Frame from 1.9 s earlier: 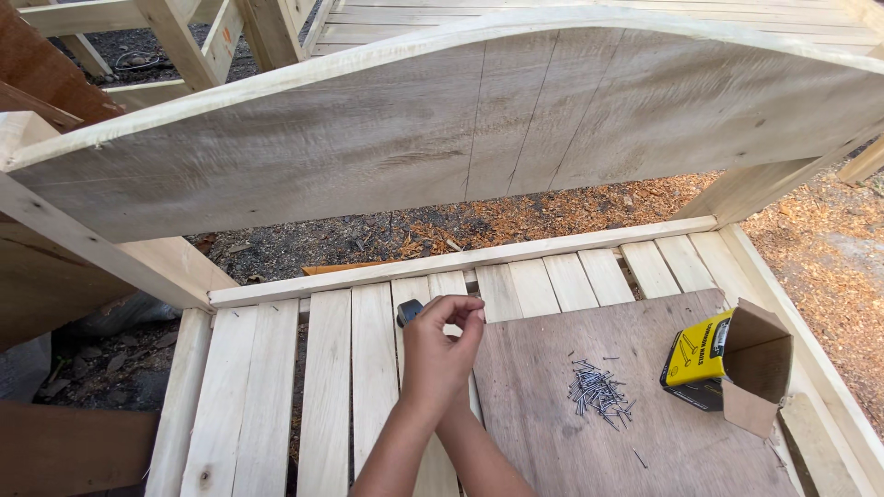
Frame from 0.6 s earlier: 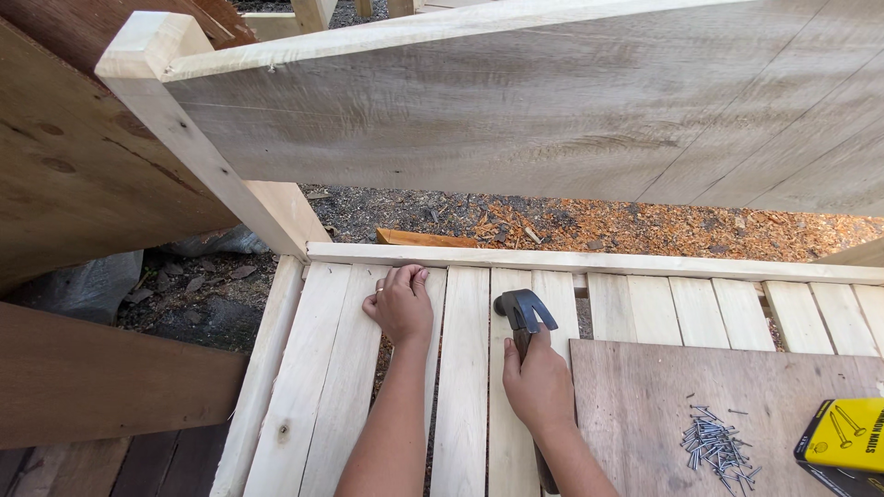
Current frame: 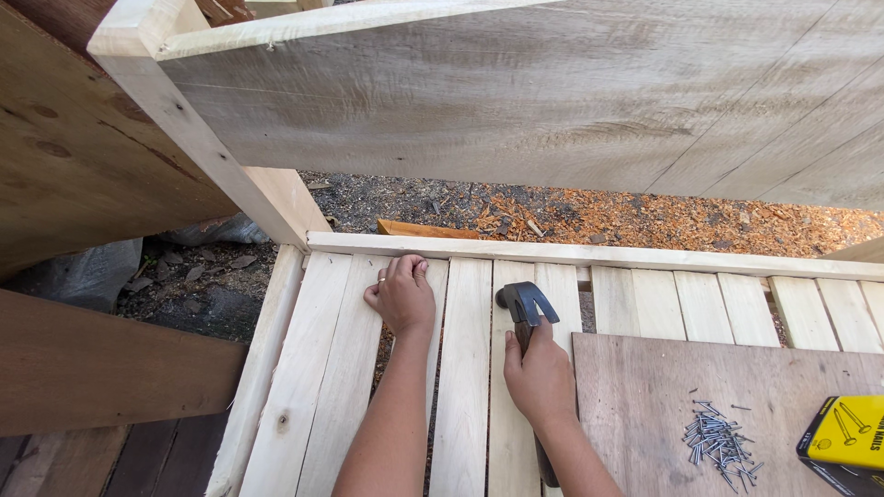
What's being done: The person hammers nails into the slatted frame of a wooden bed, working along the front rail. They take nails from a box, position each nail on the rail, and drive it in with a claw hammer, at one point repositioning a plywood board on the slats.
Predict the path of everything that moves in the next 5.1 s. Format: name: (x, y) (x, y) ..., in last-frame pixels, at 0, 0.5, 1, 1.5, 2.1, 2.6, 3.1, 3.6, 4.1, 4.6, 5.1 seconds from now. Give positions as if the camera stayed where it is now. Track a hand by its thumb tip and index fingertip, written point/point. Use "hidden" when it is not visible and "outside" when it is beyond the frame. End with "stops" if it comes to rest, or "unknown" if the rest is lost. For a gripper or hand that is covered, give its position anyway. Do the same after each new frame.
claw hammer with wooden handle: (529, 340) (529, 340) (530, 340) (541, 365) (463, 292) (469, 292) (467, 291) (508, 320) (634, 373) (759, 417) (739, 416)
left hand: (420, 261)/(420, 266) (421, 263)/(422, 270) (427, 263)/(423, 268) (432, 266)/(432, 273) (435, 267)/(432, 272) (435, 269)/(434, 269) (400, 284)/(394, 270) (400, 281)/(395, 265) (530, 329)/(538, 318) (665, 403)/(669, 400) (680, 425)/(670, 422)
right hand: (512, 334)/(531, 329) (514, 334)/(533, 328) (513, 334)/(534, 327) (517, 381)/(546, 352) (452, 311)/(472, 308) (459, 308)/(478, 311) (457, 306)/(477, 310) (497, 336)/(513, 344) (618, 383)/(625, 397) (742, 428)/(738, 446) (713, 424)/(716, 436)

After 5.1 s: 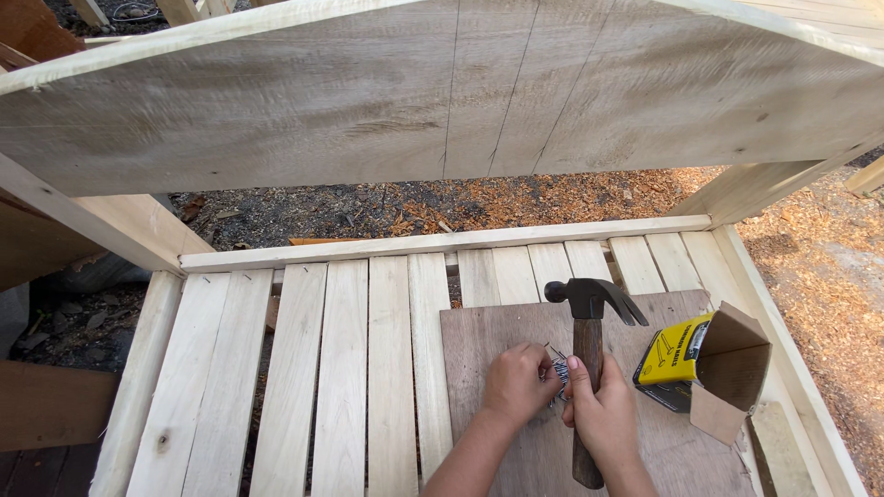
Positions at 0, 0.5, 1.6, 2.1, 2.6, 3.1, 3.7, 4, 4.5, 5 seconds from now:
claw hammer with wooden handle: (588, 351) (550, 343) (415, 331) (413, 333) (411, 333) (411, 333) (410, 329) (390, 298) (408, 292) (388, 294)
small steel nail: hidden (495, 359) (347, 265) hidden hidden hidden hidden hidden (349, 264) (349, 264)
left hand: (551, 370)/(543, 368) (509, 362)/(503, 350) (356, 263)/(354, 267) (357, 270)/(354, 268) (361, 268)/(358, 269) (364, 270)/(361, 271) (367, 270)/(364, 270) (368, 269)/(366, 270) (365, 299)/(363, 285) (372, 320)/(367, 298)
right hand: (568, 361)/(576, 372) (517, 359)/(529, 352) (398, 347)/(420, 337) (397, 349)/(417, 340) (395, 350)/(415, 343) (395, 349)/(418, 339) (393, 340)/(413, 337) (378, 317)/(397, 308) (392, 305)/(413, 301) (377, 308)/(395, 298)

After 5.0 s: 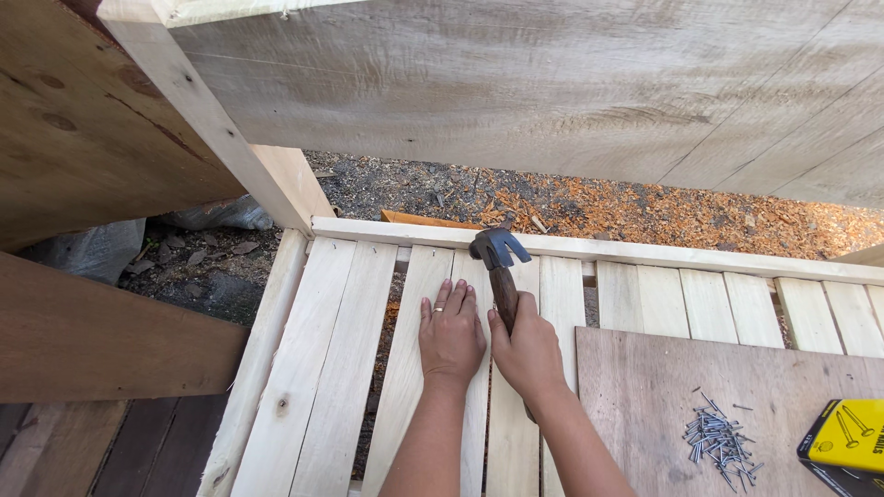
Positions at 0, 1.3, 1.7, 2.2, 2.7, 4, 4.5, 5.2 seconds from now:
claw hammer with wooden handle: (506, 294) (541, 334) (527, 312) (523, 311) (682, 377) (726, 404) (698, 400) (673, 403)
small steel nail: hidden hidden hidden hidden hidden hidden (658, 407) (589, 371)
left hand: (473, 315)/(470, 291) (459, 311)/(461, 279) (483, 345)/(476, 312) (495, 358)/(486, 321) (494, 348)/(487, 318) (650, 416)/(645, 407) (653, 405)/(646, 401) (583, 372)/(583, 373)
right hand: (493, 308)/(511, 300) (522, 348)/(543, 348) (512, 329)/(534, 332) (506, 337)/(529, 332) (664, 403)/(687, 378) (693, 413)/(715, 403) (657, 407)/(673, 402) (641, 409)/(650, 409)

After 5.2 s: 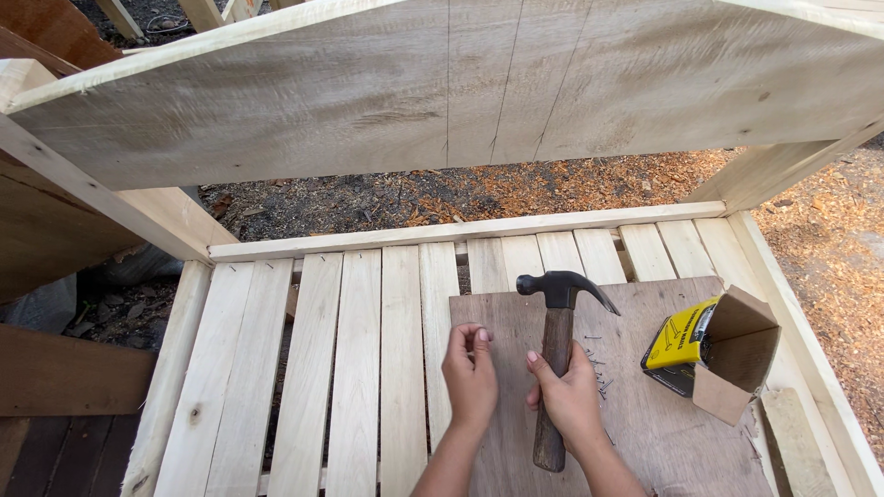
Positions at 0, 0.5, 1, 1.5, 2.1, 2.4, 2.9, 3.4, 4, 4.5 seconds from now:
claw hammer with wooden handle: (557, 345) (453, 372) (442, 369) (445, 372) (444, 373) (444, 373) (444, 373) (446, 289) (445, 290) (452, 317)
small steel nail: (486, 333) (394, 282) (396, 255) (399, 253) stops
left hand: (480, 334)/(483, 336) (398, 282)/(394, 281) (405, 258)/(400, 261) (406, 255)/(404, 259) (409, 259)/(405, 262) (409, 260)/(406, 263) (411, 261)/(408, 263) (412, 259)/(410, 261) (413, 261)/(412, 260) (407, 268)/(402, 256)
right hand: (530, 355)/(542, 355) (437, 386)/(449, 391) (421, 384)/(434, 383) (422, 386)/(440, 384) (422, 386)/(436, 387) (423, 386)/(435, 391) (423, 387)/(437, 385) (434, 306)/(452, 298) (435, 306)/(455, 299) (439, 332)/(460, 328)

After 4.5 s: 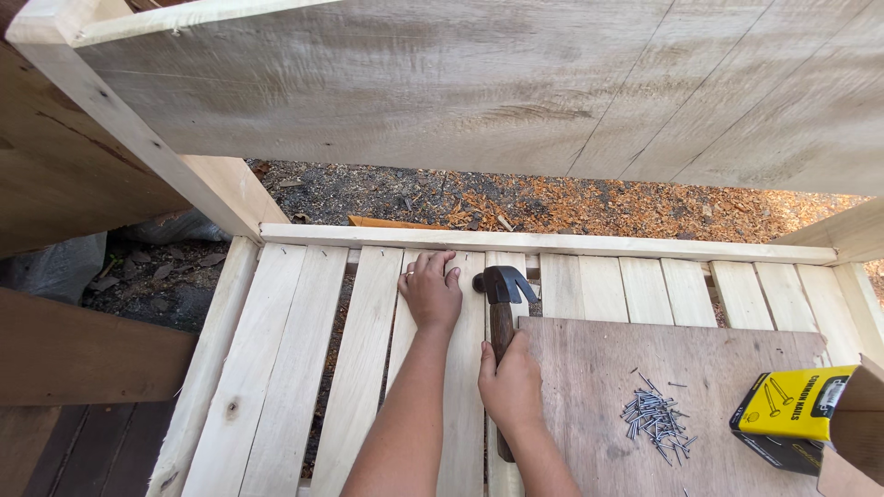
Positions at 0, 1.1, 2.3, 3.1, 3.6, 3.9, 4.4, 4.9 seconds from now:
claw hammer with wooden handle: (503, 331) (504, 280) (501, 280) (505, 303) (509, 274) (497, 290) (511, 292) (508, 351)
left hand: (456, 270)/(452, 257) (472, 328)/(462, 291) (474, 327)/(464, 292) (474, 328)/(464, 291) (476, 328)/(465, 292) (475, 329)/(464, 293) (476, 329)/(465, 293) (462, 328)/(451, 292)
right hand: (488, 346)/(510, 345) (490, 298)/(511, 290) (491, 297)/(513, 295) (492, 316)/(514, 318) (497, 291)/(519, 291) (486, 303)/(509, 300) (497, 304)/(516, 305) (490, 362)/(513, 365)

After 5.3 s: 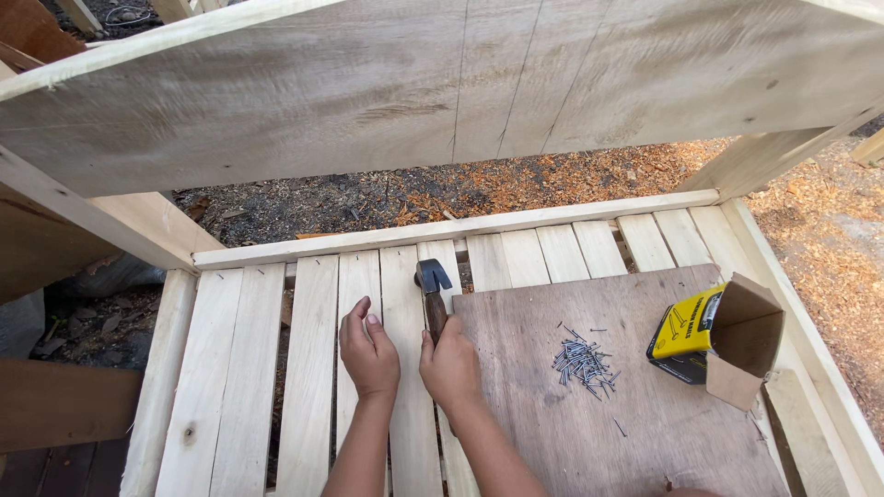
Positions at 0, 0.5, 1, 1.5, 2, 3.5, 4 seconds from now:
claw hammer with wooden handle: (437, 313) (433, 313) (435, 311) (444, 306) (513, 270) (504, 298) (501, 295)
small steel nail: hidden hidden hidden (418, 273) (418, 267) (435, 246) (442, 249)
left hand: (376, 313)/(371, 297) (549, 368)/(543, 353) (551, 354)/(551, 346) (418, 279)/(417, 270) (417, 266)/(413, 270) (432, 243)/(430, 251) (441, 250)/(438, 256)
right hand: (428, 336)/(448, 332) (423, 334)/(440, 334) (427, 333)/(445, 332) (436, 329)/(453, 326) (497, 279)/(513, 286) (492, 309)/(509, 307) (489, 304)/(506, 300)

